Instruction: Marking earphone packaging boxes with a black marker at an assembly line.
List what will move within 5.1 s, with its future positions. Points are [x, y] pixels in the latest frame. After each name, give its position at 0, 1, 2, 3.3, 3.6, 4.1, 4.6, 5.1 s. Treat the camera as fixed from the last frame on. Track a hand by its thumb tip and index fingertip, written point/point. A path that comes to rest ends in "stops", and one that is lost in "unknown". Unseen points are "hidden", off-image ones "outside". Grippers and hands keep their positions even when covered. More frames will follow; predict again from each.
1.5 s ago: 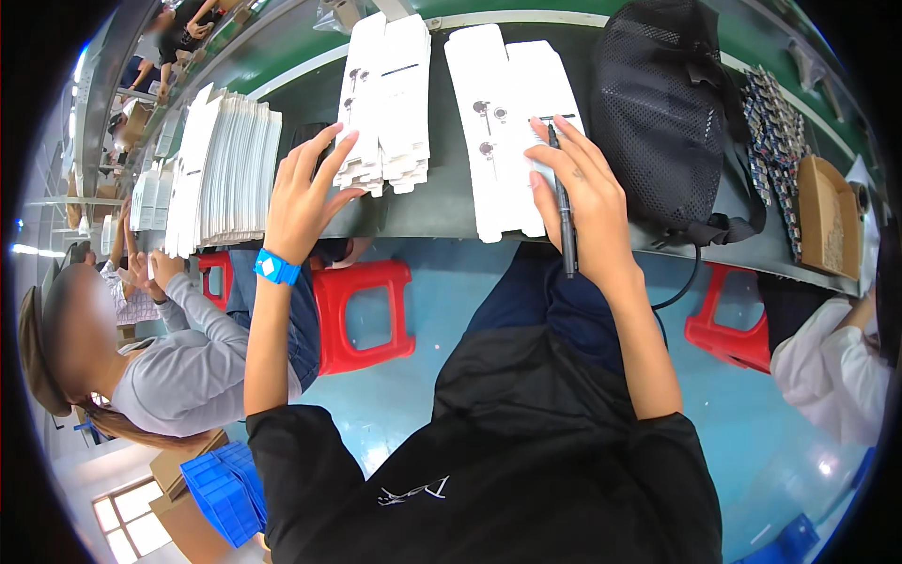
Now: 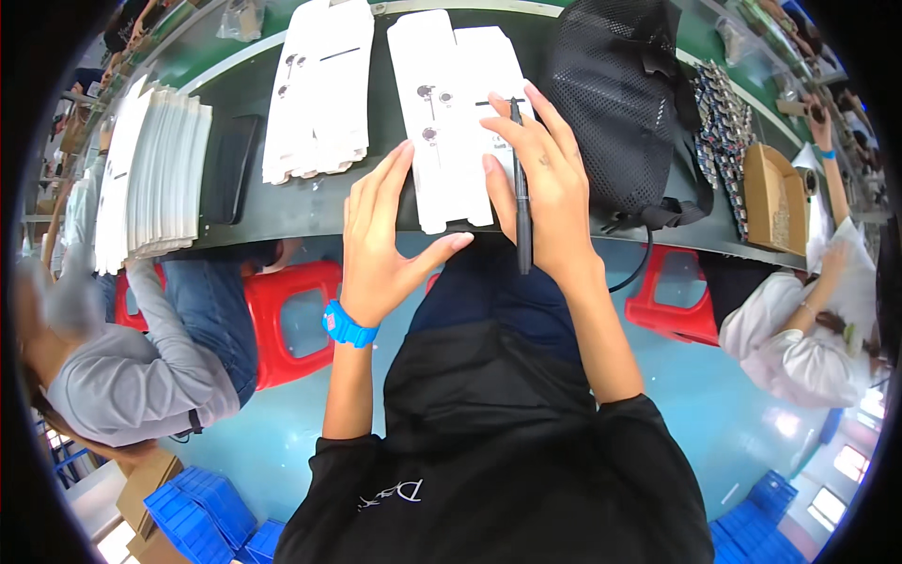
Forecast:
black marker pen: [521, 188] [550, 148] [546, 162] [531, 200] [511, 203] [518, 195] [515, 196] [510, 200]
flat white earphone box: [457, 120] [457, 120] [457, 120] [303, 90] [311, 75] [320, 78] stops
left hand: [451, 225]/[408, 153] [473, 211]/[420, 158] [473, 213]/[418, 162] [245, 167]/[255, 171] [249, 127]/[248, 140] [305, 122]/[293, 111] [340, 117]/[311, 83] [339, 164]/[336, 157]
right hand: [494, 158]/[488, 127] [457, 161]/[476, 164] [458, 164]/[483, 171] [507, 160]/[506, 131] [493, 169]/[490, 143] [497, 165]/[493, 136] [496, 168]/[489, 138] [494, 172]/[485, 137]

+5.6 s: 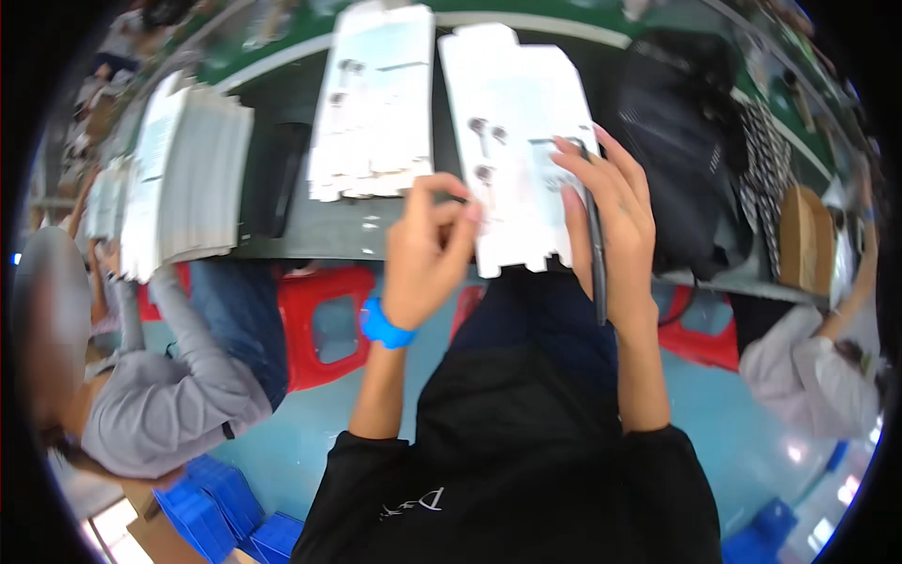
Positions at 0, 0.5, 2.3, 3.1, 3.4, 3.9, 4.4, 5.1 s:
black marker pen: [595, 237] [598, 189] [604, 242] [602, 206] [625, 238] [586, 237] [561, 221] [570, 216]
flat white earphone box: [517, 148] [517, 148] [517, 148] [517, 148] [534, 152] [506, 149] [369, 95] [389, 93]
left hand: [476, 207]/[461, 199] [478, 211]/[461, 190] [482, 221]/[465, 194] [484, 213]/[467, 187] [498, 223]/[473, 182] [443, 234]/[418, 191] [304, 123]/[286, 102] [340, 112]/[325, 90]
right hand: [574, 191]/[562, 157] [510, 218]/[520, 212] [516, 226]/[536, 225] [522, 197]/[527, 191] [578, 182]/[560, 164] [557, 198]/[568, 161] [554, 199]/[547, 156] [555, 193]/[548, 154]

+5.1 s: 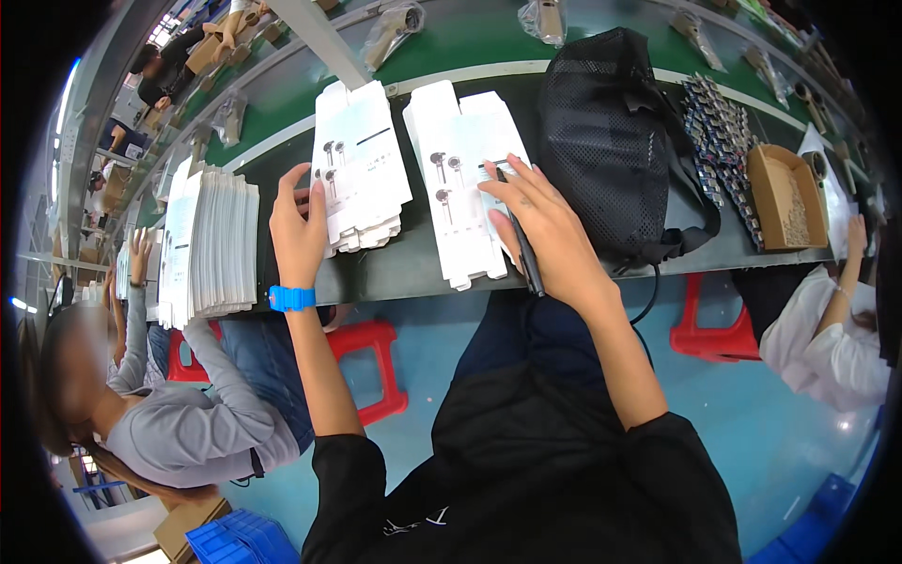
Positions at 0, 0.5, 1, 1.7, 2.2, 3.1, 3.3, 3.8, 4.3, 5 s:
black marker pen: [520, 235] [519, 236] [516, 238] [540, 209] [529, 181] [542, 203] [542, 204] [540, 196] [540, 198] [550, 192]
flat white earphone box: [359, 162] [356, 159] [357, 201] stops
left hand: [321, 185]/[307, 168] [344, 147]/[310, 125] [326, 199]/[321, 189] [448, 243]/[444, 262] [455, 248]/[446, 263] [456, 249]/[448, 262] [457, 249]/[448, 262] [457, 247]/[446, 261] [455, 246]/[446, 261] [466, 230]/[444, 255]
right hand: [503, 218]/[488, 186] [495, 218]/[490, 190] [497, 219]/[490, 190] [471, 216]/[457, 207] [461, 215]/[483, 222] [471, 225]/[493, 227] [471, 226]/[492, 229] [469, 219]/[490, 224] [467, 220]/[489, 227] [479, 168]/[473, 157]

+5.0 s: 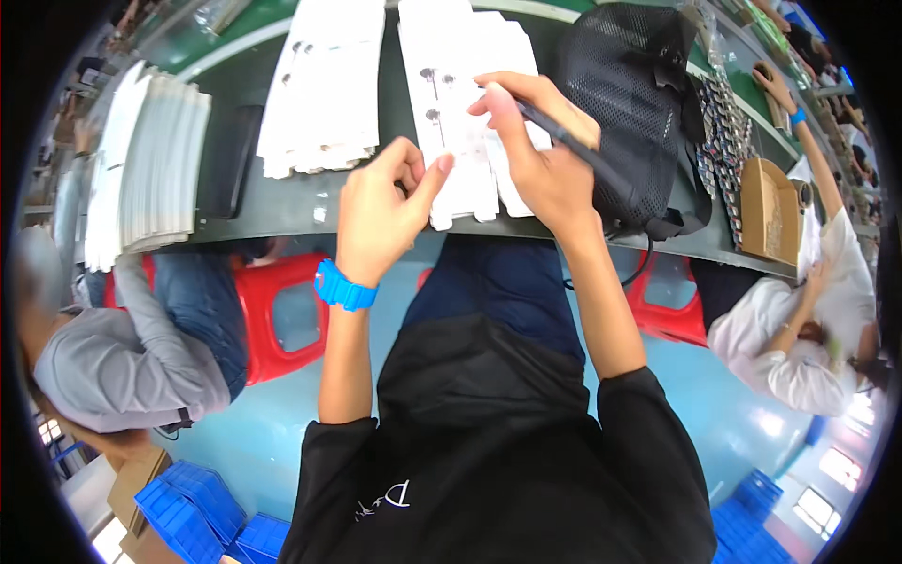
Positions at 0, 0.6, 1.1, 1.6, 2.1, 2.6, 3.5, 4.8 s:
black marker pen: [567, 138] [521, 176] [492, 159] [488, 160] [512, 159] [550, 121] [545, 170] [546, 171]
flat white earphone box: [462, 110] [298, 79] [329, 66] stops
left hand: [449, 161]/[417, 186] [231, 140]/[248, 156] [261, 117]/[252, 130] [308, 81]/[276, 57] [419, 158]/[411, 175] [425, 153]/[415, 170] stops
right hand: [491, 93]/[484, 80] [495, 142]/[505, 110] [505, 142]/[481, 93] [465, 134]/[473, 100] [489, 134]/[484, 95] [466, 153]/[451, 131] [457, 169]/[479, 177] [457, 170]/[478, 175]

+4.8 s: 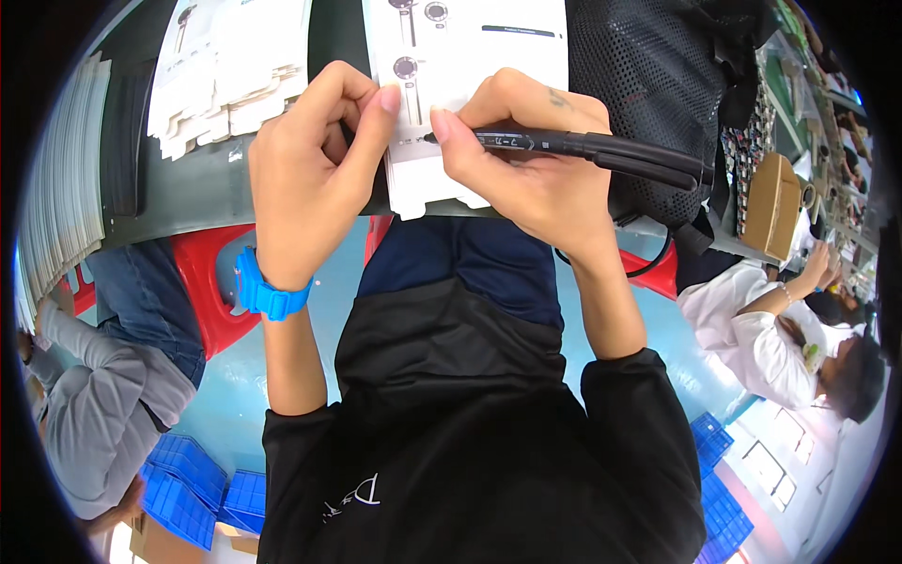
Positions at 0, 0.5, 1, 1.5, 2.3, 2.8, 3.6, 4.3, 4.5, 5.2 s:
black marker pen: [569, 144] [610, 156] [534, 174] [495, 159] [515, 164] [558, 84] [538, 95] [537, 93] [538, 94] [589, 94]
flat white earphone box: [462, 63] [457, 45] [236, 27] outside stops
left hand: [393, 96]/[375, 118] [397, 101]/[367, 114] [142, 124]/[165, 120] [163, 41]/[164, 57] [361, 113]/[356, 123] [390, 92]/[364, 109] stops
right hand: [433, 126]/[465, 136] [508, 80]/[481, 68] [499, 122]/[516, 85] [470, 123]/[473, 82] [485, 127]/[479, 85] [462, 86]/[438, 56] [428, 103]/[457, 111] [428, 108]/[455, 112] [427, 108]/[454, 112] [477, 44]/[458, 23]

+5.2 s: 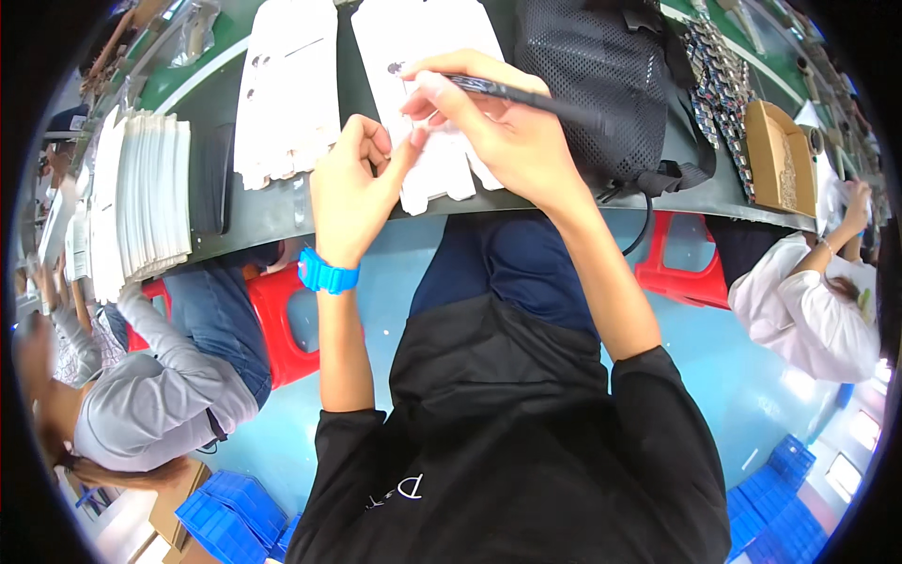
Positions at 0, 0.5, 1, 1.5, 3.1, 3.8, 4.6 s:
black marker pen: [514, 96] [585, 184] [463, 153] [472, 145] [483, 101] stops
flat white earphone box: [434, 92] [443, 108] [249, 119] [287, 75] [289, 90] stops
left hand: [414, 137]/[384, 155] [392, 153]/[379, 168] [190, 176]/[202, 171] [242, 110]/[236, 124] [394, 126]/[384, 141] stops
right hand: [426, 88]/[415, 79] [539, 102]/[525, 81] [449, 131]/[437, 90] [437, 131]/[441, 87] [415, 142]/[433, 137] [414, 135]/[438, 140] [413, 138]/[442, 136]

